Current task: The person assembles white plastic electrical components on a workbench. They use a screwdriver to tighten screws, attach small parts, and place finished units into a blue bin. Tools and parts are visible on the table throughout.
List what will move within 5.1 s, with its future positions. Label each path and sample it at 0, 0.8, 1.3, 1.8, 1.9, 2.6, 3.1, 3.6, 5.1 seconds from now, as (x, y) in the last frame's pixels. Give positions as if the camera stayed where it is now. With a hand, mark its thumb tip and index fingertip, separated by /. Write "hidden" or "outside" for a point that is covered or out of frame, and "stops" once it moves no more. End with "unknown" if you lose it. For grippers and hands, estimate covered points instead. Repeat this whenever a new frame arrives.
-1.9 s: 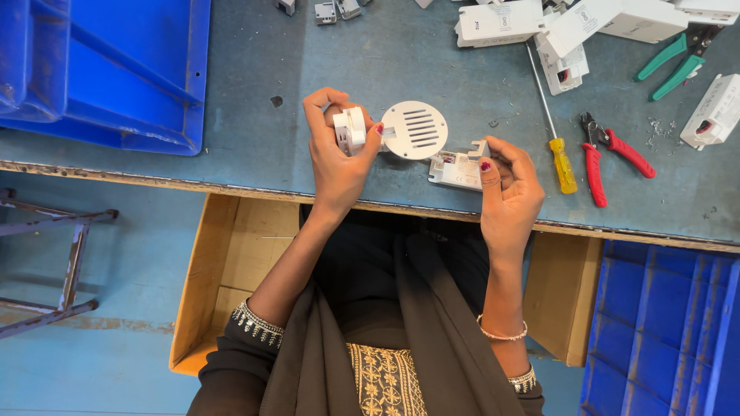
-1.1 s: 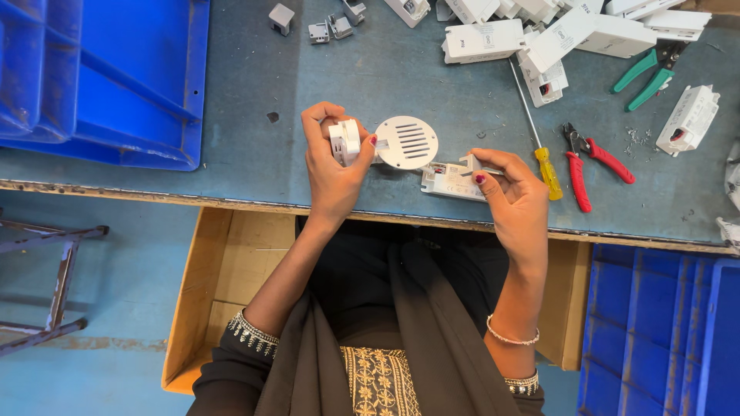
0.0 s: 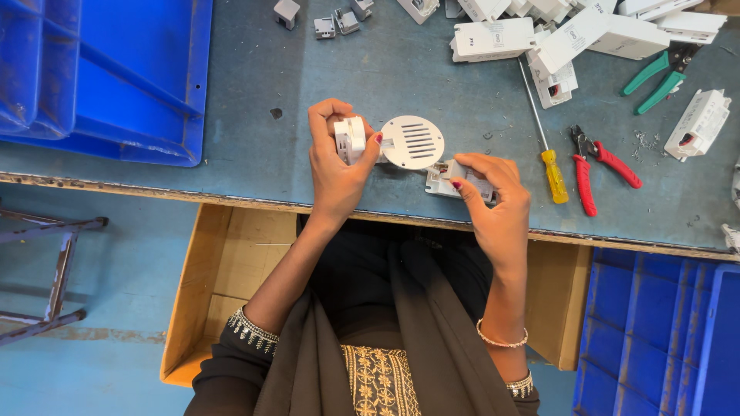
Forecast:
white round vented fixture with track adapter: (391, 142) (393, 142) (391, 137) (393, 134) (402, 132) (396, 149) (395, 144) (396, 147) (375, 118)
white rectangular LED driver: (458, 183) (450, 183) (445, 178) (462, 180) (478, 182) (473, 187) (470, 187) (469, 189) (457, 63)
small grey terminal cap: (452, 170) (439, 175) (439, 174) (443, 176) (450, 178) (447, 188) (449, 189) (452, 191) hidden
left hand: (378, 136)/(349, 108) (379, 135)/(351, 109) (379, 130)/(347, 103) (431, 199)/(424, 175) (437, 195)/(427, 172) (439, 204)/(436, 172) (436, 200)/(436, 173) (432, 199)/(440, 172) (397, 91)/(388, 66)
right hand: (453, 182)/(461, 159) (443, 178)/(449, 163) (445, 173)/(448, 161) (442, 194)/(451, 167) (442, 195)/(450, 177) (447, 207)/(455, 178) (445, 206)/(453, 184) (453, 206)/(458, 181) (540, 187)/(517, 181)

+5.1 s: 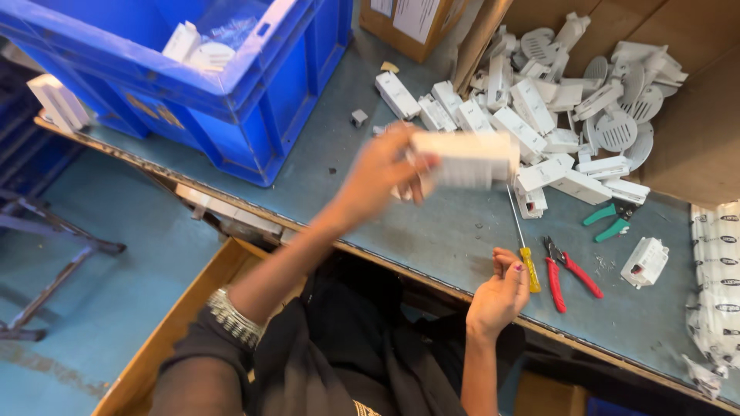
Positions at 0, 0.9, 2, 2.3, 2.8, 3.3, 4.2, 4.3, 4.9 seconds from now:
white round vented fixture with track adapter: (414, 176) (180, 72) stops
white rectangular LED driver: (465, 158) (207, 55) stops
white round vented fixture with track adapter and wire: hidden hidden hidden (658, 59) (510, 175) (429, 233) (415, 192) stops
left hand: (432, 157)/(427, 148) (172, 15)/(179, 12) (403, 224)/(407, 216) (402, 222)/(406, 214) (404, 224)/(405, 209) (429, 261)/(431, 213) (434, 229)/(442, 208) (440, 226)/(442, 209) (438, 221)/(434, 219)
right hand: (517, 265)/(500, 258) (493, 255)/(474, 257) (650, 75)/(654, 70) (710, 53)/(710, 40) (559, 152)/(557, 148) (465, 237)/(465, 232) (450, 218)/(450, 217) (450, 220)/(449, 219) (453, 221)/(453, 222)

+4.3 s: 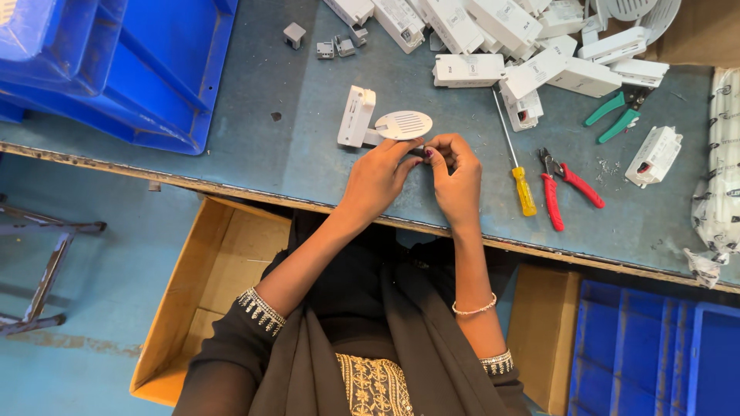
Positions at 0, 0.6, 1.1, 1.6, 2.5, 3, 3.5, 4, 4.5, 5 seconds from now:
green-handled wire stripper: (617, 113) (617, 113) (617, 113) (617, 113) (617, 113) (617, 113) (616, 96) (624, 120) stops
left hand: (418, 159)/(419, 138) (416, 153)/(411, 151) (410, 153)/(410, 148) (410, 153)/(411, 150) (413, 157)/(412, 153) (413, 148)/(410, 147) stops
right hand: (430, 149)/(429, 147) (434, 149)/(434, 150) (425, 152)/(426, 143) (424, 155)/(422, 154) (423, 154)/(422, 149) (548, 109)/(574, 96) (599, 94)/(638, 102) (520, 138)/(522, 124) (432, 150)/(436, 147) (431, 150)/(430, 148)

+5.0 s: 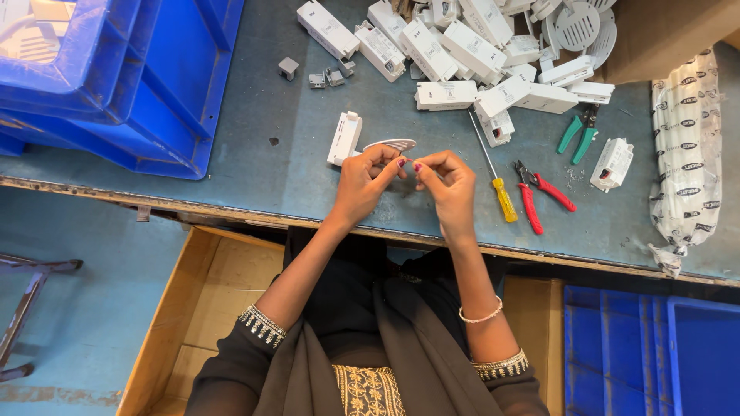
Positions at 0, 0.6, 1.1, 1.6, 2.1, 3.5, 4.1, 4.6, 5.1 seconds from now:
white rectangular LED driver: (612, 164) (612, 164) (612, 164) (612, 164) (612, 164) (421, 209) (430, 202) stops
yellow-handled screwdriver: (495, 176) (495, 176) (495, 176) (495, 176) (495, 176) (495, 176) (534, 173) (569, 214) (518, 198)
left hand: (400, 162)/(401, 161) (399, 160)/(401, 161) (398, 161)/(402, 159) (399, 162)/(402, 161) (405, 165)/(407, 157) (394, 175)/(394, 166) (398, 186)/(394, 178) (401, 189)/(398, 180) (403, 184)/(400, 175)
right hand: (417, 165)/(417, 164) (420, 167)/(416, 161) (421, 162)/(409, 165) (424, 165)/(411, 166) (421, 159)/(419, 161) (434, 226)/(434, 199) (540, 182)/(553, 180) (709, 239)/(637, 248) (649, 187)/(582, 219)

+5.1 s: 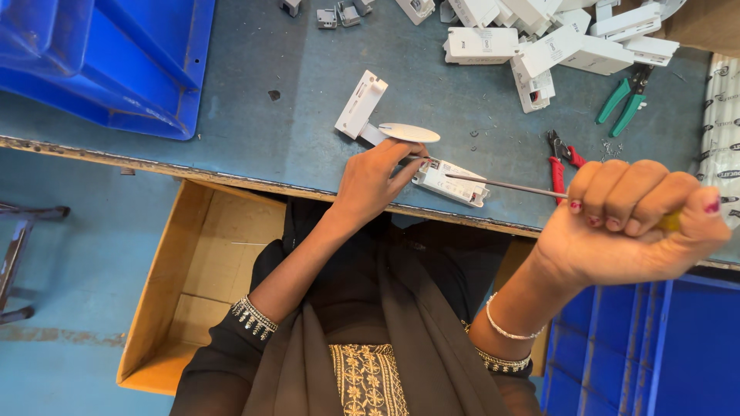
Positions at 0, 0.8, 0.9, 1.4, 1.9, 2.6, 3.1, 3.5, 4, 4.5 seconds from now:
white round vented fixture with track adapter and wire: (384, 122) (380, 119) (380, 119) (380, 118) (380, 118) (382, 118) (389, 113) (396, 113) (401, 110) (402, 109)
yellow-handled screwdriver: (561, 195) (518, 171) (517, 171) (520, 170) (510, 169) (502, 172) (519, 172) (520, 170) (497, 155) (495, 147)
left hand: (423, 162)/(420, 151) (423, 163)/(421, 151) (423, 163)/(421, 152) (423, 164)/(422, 153) (423, 165)/(420, 154) (425, 164)/(423, 160) (423, 163)/(425, 157) (425, 166)/(428, 155) (431, 162)/(433, 151) (429, 165)/(436, 155)
right hand: (734, 207)/(638, 232) (640, 162)/(588, 195) (640, 160)/(588, 194) (646, 157)/(589, 193) (621, 151)/(577, 191) (607, 144)/(567, 185) (639, 149)/(587, 187) (632, 142)/(587, 184) (593, 112)/(554, 165) (586, 102)/(550, 165)

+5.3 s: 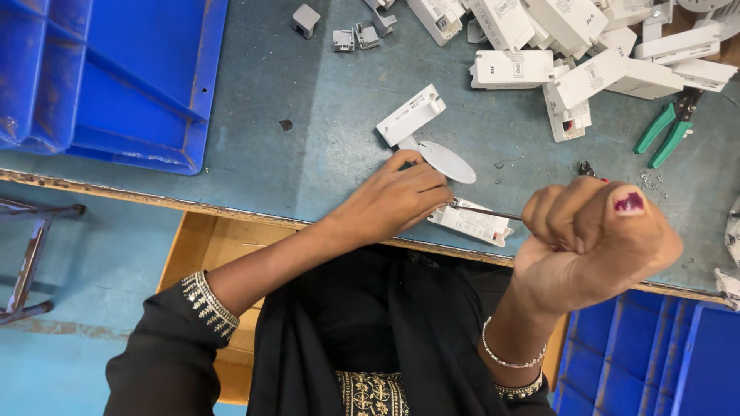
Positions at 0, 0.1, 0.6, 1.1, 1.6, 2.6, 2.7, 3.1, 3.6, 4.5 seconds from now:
white round vented fixture with track adapter and wire: (425, 141) (426, 139) (427, 136) (430, 133) (430, 132) (422, 132) (422, 130) (402, 141) (395, 145) (393, 164)
yellow-handled screwdriver: (517, 217) (516, 218) (515, 215) (513, 218) (517, 216) (516, 219) (517, 219) (516, 218) (502, 219) (538, 182)
left hand: (439, 209)/(446, 200) (439, 211)/(447, 199) (441, 212)/(452, 201) (438, 213)/(449, 203) (434, 197)/(446, 191) (425, 182)/(447, 183) (425, 181)/(442, 188) (436, 196)/(429, 200) (436, 201)/(437, 204) (418, 209)/(433, 208)
right hand: (636, 202)/(592, 246) (633, 206)/(586, 251) (630, 210)/(582, 253) (632, 217)/(586, 253) (629, 209)/(591, 252) (632, 210)/(587, 249) (633, 212)/(588, 250) (638, 203)/(581, 245) (612, 192)/(569, 237) (562, 206)/(562, 199)

